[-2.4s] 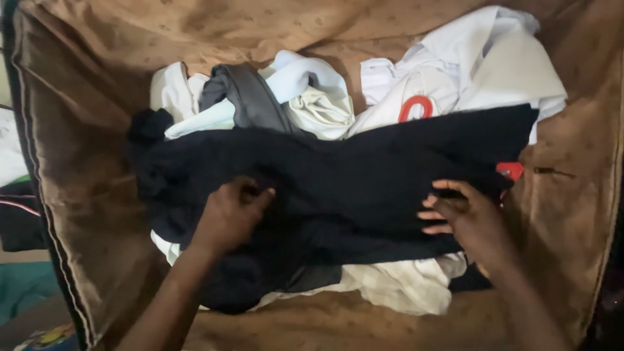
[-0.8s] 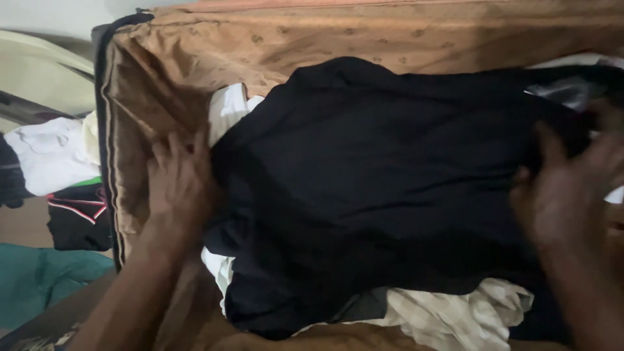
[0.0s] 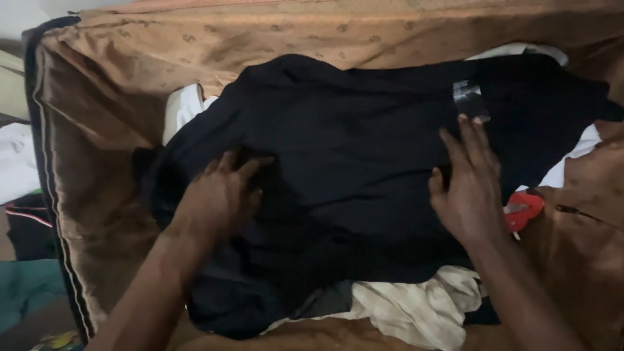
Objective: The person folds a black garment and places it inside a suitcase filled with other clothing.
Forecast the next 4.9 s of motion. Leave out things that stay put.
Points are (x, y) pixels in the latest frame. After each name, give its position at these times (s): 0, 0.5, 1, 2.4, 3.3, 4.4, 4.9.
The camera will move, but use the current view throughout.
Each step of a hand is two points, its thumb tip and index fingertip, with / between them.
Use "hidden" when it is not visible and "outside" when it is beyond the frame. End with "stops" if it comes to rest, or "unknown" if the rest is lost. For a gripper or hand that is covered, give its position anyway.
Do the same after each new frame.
black long-sleeved shirt: (361, 180) (353, 180) (356, 182) (344, 191) (330, 208) (328, 204) (328, 202)
left hand: (258, 195)/(268, 152) (216, 147)/(197, 97) (172, 137)/(155, 111) (151, 148)/(148, 137) (151, 164)/(142, 148) (160, 178)/(158, 152) (284, 205)/(297, 177)
right hand: (439, 176)/(450, 139) (402, 140)/(407, 123) (333, 82)/(345, 72) (349, 110)/(361, 112) (308, 189)/(318, 140) (330, 214)/(332, 199) (415, 191)/(435, 193)

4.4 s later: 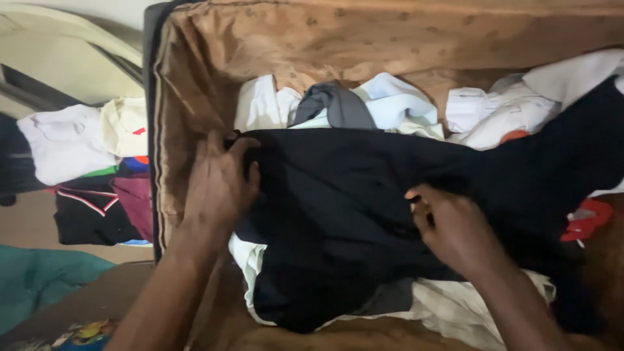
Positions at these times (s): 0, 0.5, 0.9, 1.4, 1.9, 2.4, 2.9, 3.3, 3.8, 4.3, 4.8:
black long-sleeved shirt: (419, 200) (409, 199) (410, 199) (415, 199) (396, 199) (420, 202) (421, 202) (431, 203) (419, 201) (413, 205) (410, 202)
left hand: (253, 165)/(253, 139) (373, 198)/(387, 173) (384, 202)/(386, 181) (380, 192)/(389, 177) (374, 201)/(389, 172) (375, 184)/(390, 154) (349, 171)/(361, 141) (316, 180)/(329, 144) (275, 202)/(276, 187) (265, 198)/(257, 192) (252, 176)/(264, 159)
right hand: (412, 211)/(410, 197) (492, 194)/(512, 198) (506, 259)/(512, 248) (514, 168)/(586, 143) (559, 216)/(567, 220) (573, 176)/(596, 164) (566, 190)/outside (531, 190)/(548, 157) (440, 207)/(437, 186) (383, 248)/(381, 227) (533, 203)/(516, 186)

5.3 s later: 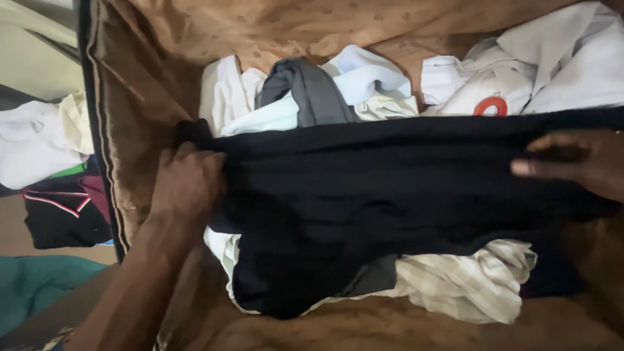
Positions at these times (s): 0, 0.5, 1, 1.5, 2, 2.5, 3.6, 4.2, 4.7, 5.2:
black long-sleeved shirt: (390, 187) (394, 186) (389, 188) (390, 186) (406, 186) (394, 184) (383, 184) (387, 184) (392, 182) (384, 186)
left hand: (216, 169)/(216, 172) (275, 176)/(283, 141) (292, 148)/(287, 144) (297, 154)/(286, 139) (321, 162)/(323, 134) (272, 175)/(281, 134) (217, 170)/(215, 136) (189, 144)/(201, 114) (221, 190)/(232, 169) (240, 258)/(239, 237)
right hand: (529, 155)/(536, 150) (517, 159)/(520, 152) (576, 164)/(582, 142) (553, 142)/(577, 124) (522, 154)/(526, 119) (444, 165)/(444, 137) (341, 137)/(343, 125) (341, 147)/(345, 129) (337, 180)/(338, 168) (340, 273)/(330, 240)

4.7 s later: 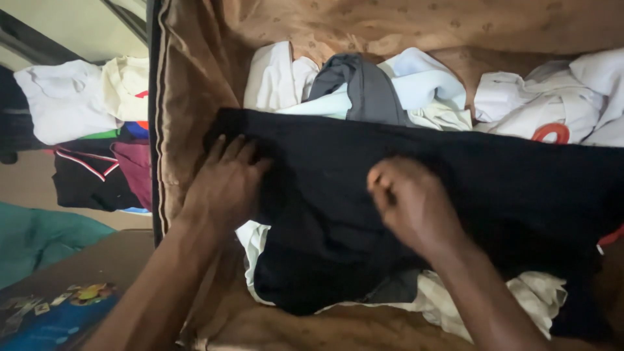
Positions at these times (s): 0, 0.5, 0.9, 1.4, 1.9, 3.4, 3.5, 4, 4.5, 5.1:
black long-sleeved shirt: (429, 198) (421, 201) (417, 204) (417, 212) (426, 217) (422, 196) (428, 194) (432, 181) (454, 182) (441, 188)
left hand: (253, 179)/(267, 159) (263, 250)/(264, 229) (249, 263)/(290, 220) (256, 275)/(237, 278) (276, 262)/(288, 247) (251, 219)/(266, 170) (234, 190)/(250, 173) (355, 178)/(349, 110) (391, 108)/(383, 82) (421, 252)/(433, 229)
right hand: (376, 187)/(378, 176) (360, 281)/(354, 247) (359, 283)/(357, 273) (363, 323)/(387, 330) (361, 305)/(370, 252) (472, 122)/(491, 100) (457, 116)/(491, 80) (445, 143)/(445, 90) (573, 67)/outside (447, 263)/(454, 230)

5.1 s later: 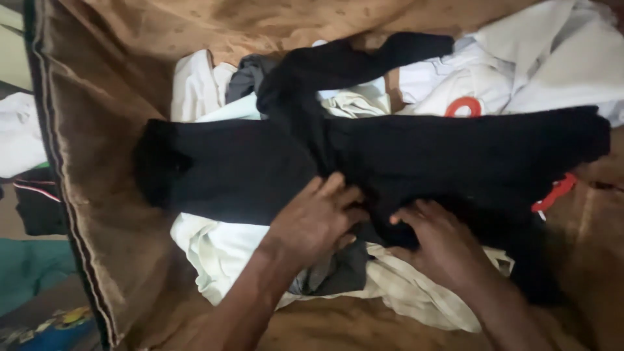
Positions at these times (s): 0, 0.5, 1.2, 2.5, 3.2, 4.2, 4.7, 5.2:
black long-sleeved shirt: (371, 175) (360, 169) (365, 172) (369, 170) (360, 174) (336, 168) (345, 165) (361, 168)
left hand: (352, 242)/(363, 218) (375, 226)/(368, 204) (386, 206)/(364, 202) (344, 180)/(330, 162) (273, 164)/(268, 119) (212, 162)/(213, 148) (193, 161)/(202, 137) (205, 175)/(204, 150)
right hand: (387, 250)/(394, 216) (499, 242)/(499, 224) (527, 242)/(523, 203) (552, 191)/(572, 170) (394, 170)/(393, 154) (379, 75)/(376, 44) (528, 134)/(519, 95) (516, 208)/(514, 179)

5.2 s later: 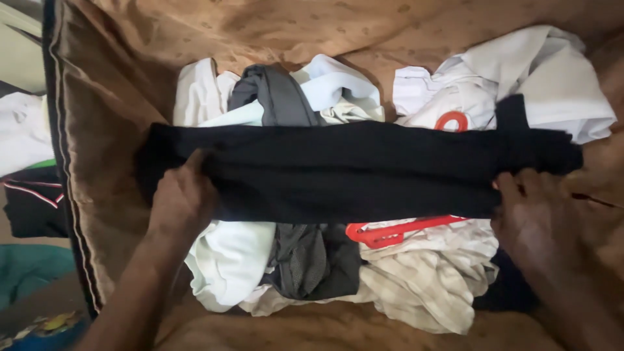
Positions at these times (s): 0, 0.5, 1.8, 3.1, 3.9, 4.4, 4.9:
black long-sleeved shirt: (356, 173) (356, 177) (364, 174) (350, 174) (359, 170) (343, 170) (338, 170)
left hand: (204, 178)/(203, 153) (229, 194)/(219, 155) (306, 200)/(311, 183) (406, 146)/(409, 133) (221, 192)/(213, 153) (189, 203)/(190, 181) (186, 194)/(178, 182)
right hand: (501, 212)/(498, 185) (491, 207)/(512, 174) (524, 188)/(543, 174) (519, 216)/(536, 204) (365, 202)/(370, 194) (263, 229)/(256, 204) (253, 216)/(255, 205)

